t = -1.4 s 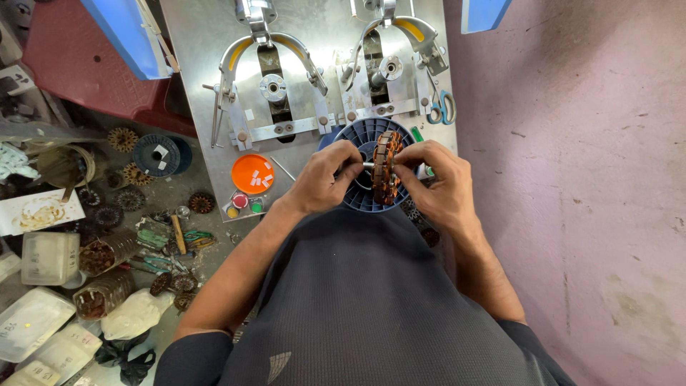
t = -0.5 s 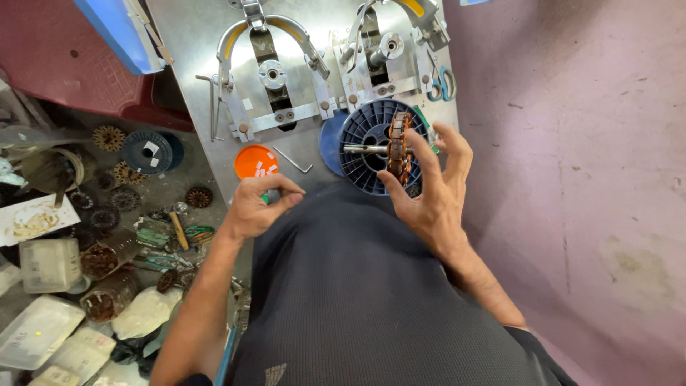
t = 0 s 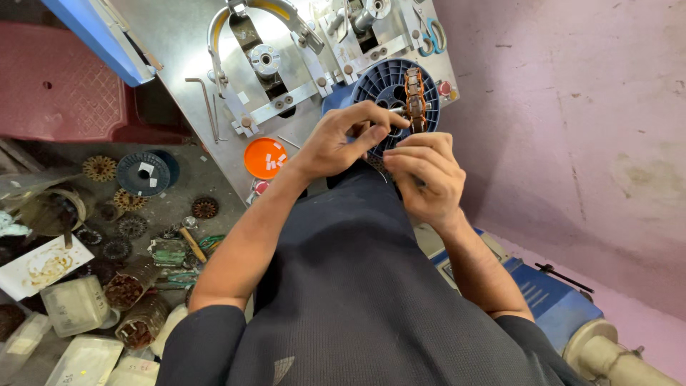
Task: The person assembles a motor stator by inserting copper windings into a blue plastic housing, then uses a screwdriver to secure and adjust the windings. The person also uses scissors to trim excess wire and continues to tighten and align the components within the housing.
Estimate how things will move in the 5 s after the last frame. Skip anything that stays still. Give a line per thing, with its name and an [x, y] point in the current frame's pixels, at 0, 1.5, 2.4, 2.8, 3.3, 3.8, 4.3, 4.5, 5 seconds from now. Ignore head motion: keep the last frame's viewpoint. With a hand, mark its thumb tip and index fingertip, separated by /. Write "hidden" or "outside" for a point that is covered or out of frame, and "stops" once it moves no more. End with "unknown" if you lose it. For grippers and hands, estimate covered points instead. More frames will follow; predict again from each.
copper-wound stator with shaft: [415, 102] [448, 77] [425, 85] [424, 93] [424, 103] stops
left hand: [383, 130]/[390, 127] [458, 81]/[435, 59] [422, 94]/[416, 93] [419, 100]/[416, 95] [425, 104]/[421, 100] stops
right hand: [392, 164]/[392, 163] [473, 74]/[477, 64] [478, 82]/[480, 76] [432, 91]/[434, 82] [429, 107]/[430, 100] [434, 96]/[438, 92] [435, 97]/[438, 93] [432, 108]/[430, 100] [430, 108]/[431, 102]

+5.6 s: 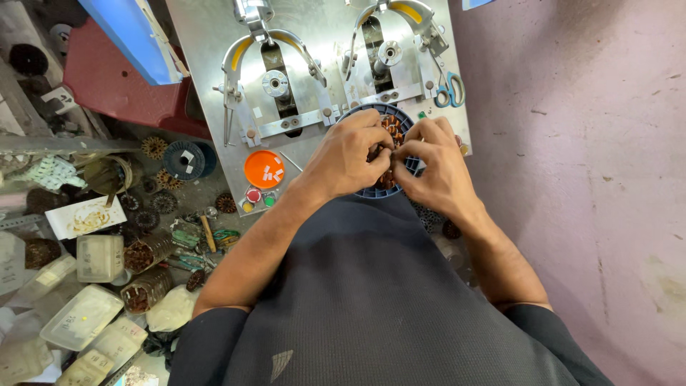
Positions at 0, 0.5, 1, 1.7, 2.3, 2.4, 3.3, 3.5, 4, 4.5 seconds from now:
copper-wound stator with shaft: [390, 151] [387, 160] [381, 166] [388, 160] [388, 158] [385, 157] [367, 165] [361, 167] [363, 167] [367, 167]
blue-handled scissors: [446, 84] [446, 84] [446, 84] [446, 84] [446, 84] [446, 84] [475, 139] [456, 192] [397, 213] [394, 208]
left hand: [387, 148]/[384, 143] [380, 147]/[378, 143] [394, 125]/[393, 120] [334, 123]/[338, 130] [355, 154]/[355, 151] [342, 151]/[340, 150] [369, 127]/[364, 121] [378, 138]/[377, 133] [385, 141]/[383, 139] [389, 139]/[383, 134]
right hand: [400, 153]/[401, 151] [403, 139]/[407, 137] [390, 162]/[391, 155] [382, 149]/[388, 139] [461, 94]/[467, 88] [450, 93]/[456, 84] [452, 162]/[462, 157] [449, 241]/[429, 221] [397, 253]/[387, 246] [398, 250]/[388, 243]

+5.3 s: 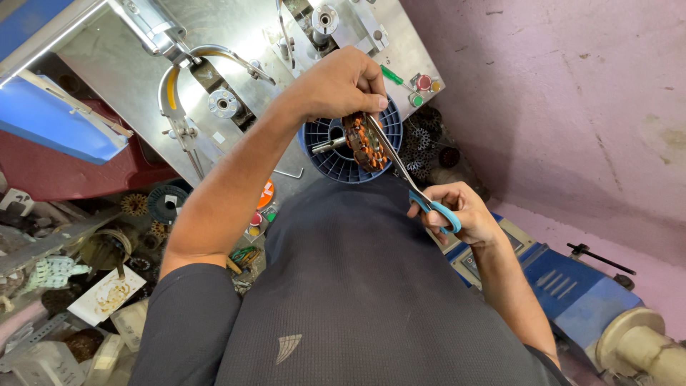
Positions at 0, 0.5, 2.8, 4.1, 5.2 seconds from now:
copper-wound stator with shaft: [364, 139] [366, 140] [374, 121] [363, 131] [400, 127]
blue-handled scissors: [414, 188] [413, 185] [443, 42] [404, 19] [404, 19]
right hand: [429, 217]/[416, 215] [430, 215]/[414, 211] [437, 65]/[452, 57] [347, 198]/[359, 132] [398, 186]/[403, 126]

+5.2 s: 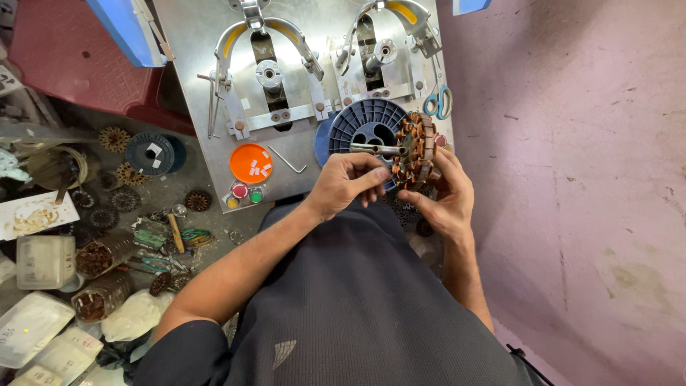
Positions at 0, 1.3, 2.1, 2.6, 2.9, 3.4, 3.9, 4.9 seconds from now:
copper-wound stator with shaft: [415, 151] [359, 147] [359, 147] [359, 147] [337, 144] [336, 145] [338, 146] [338, 152]
blue ribbed plastic spool housing: [372, 144] [350, 151] [344, 146] [328, 141] stops
green-handled screwdriver: hidden [408, 121] [461, 109] [425, 141] [409, 157] [398, 173] [388, 178] [382, 129]
left hand: [378, 169]/[385, 177] [314, 168]/[311, 160] [311, 164]/[308, 156] [306, 169]/[283, 146] [347, 186]/[318, 102] [341, 178]/[323, 118] [323, 165]/[326, 134] [331, 159]/[333, 134]
right hand: [399, 193]/[423, 146] [402, 133]/[410, 118] [443, 111]/[463, 101] [389, 144]/[452, 111] [367, 153]/[423, 137] [352, 165]/[389, 167] [342, 167]/[368, 179] [339, 140]/[343, 113]

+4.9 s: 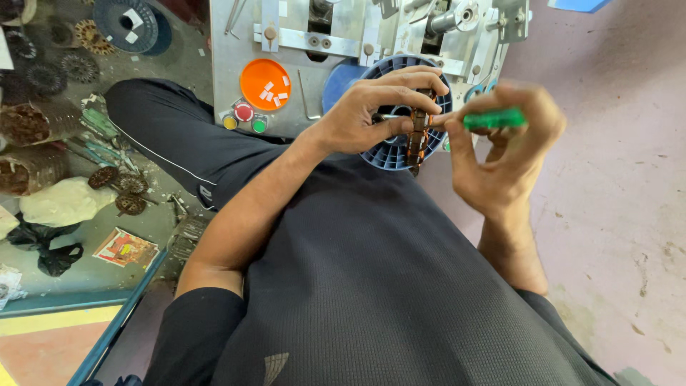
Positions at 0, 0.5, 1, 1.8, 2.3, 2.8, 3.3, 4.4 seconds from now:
copper-wound stator with shaft: [420, 127] [436, 130] [436, 130] [436, 130] [436, 130] [436, 130] [432, 125] [434, 136]
blue ribbed plastic spool housing: [401, 113] [401, 113] [413, 120] stops
green-handled screwdriver: [482, 120] [555, 143] [540, 153] [515, 171] [466, 210] [468, 199] [487, 176] [484, 132]
small white insulation strip: hidden hidden hidden [301, 101] [428, 181] [434, 184] [450, 143] [443, 146]
left hand: [420, 133]/[439, 107] [276, 96]/[271, 84] [278, 103]/[269, 91] [298, 100]/[299, 94] [424, 187]/[427, 173] [424, 183]/[433, 175] [427, 150]/[443, 115] [429, 147]/[448, 119]
right hand: [449, 117]/[503, 92] [560, 113]/[588, 97] [454, 107]/[453, 99] [478, 139]/[489, 131] [435, 178]/[439, 176] [438, 175]/[445, 175] [453, 149]/[464, 145] [449, 147]/[450, 131]

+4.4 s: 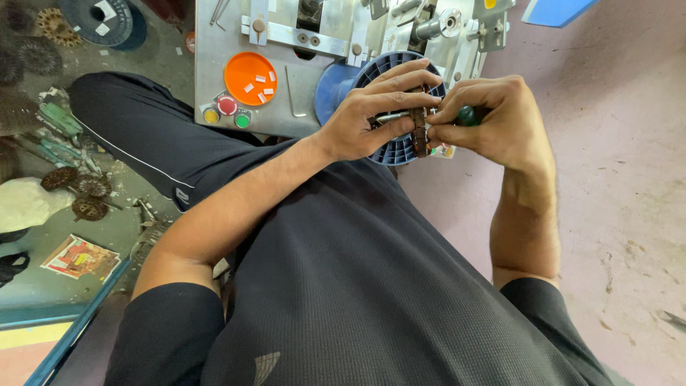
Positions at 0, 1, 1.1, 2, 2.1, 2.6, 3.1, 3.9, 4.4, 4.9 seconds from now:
green-handled screwdriver: [466, 116] [474, 103] [475, 104] [500, 99] [511, 107] [494, 166] [455, 167] [505, 124] [477, 119] [582, 136]
left hand: [415, 130]/[435, 102] [415, 148]/[441, 97] [416, 146]/[441, 94] [425, 167]/[438, 64] [426, 164]/[442, 63] [425, 153]/[452, 78] [422, 115]/[444, 91] [418, 115]/[439, 97] [427, 115]/[447, 99] [263, 77]/[262, 68]
right hand: [434, 130]/[435, 114] [434, 126]/[439, 116] [432, 124]/[437, 113] [491, 100]/[515, 64] [521, 102]/[546, 79] [464, 143]/[548, 169] [444, 146]/[477, 182] [473, 112]/[533, 123] [456, 112]/[487, 112] [563, 125]/[619, 121]

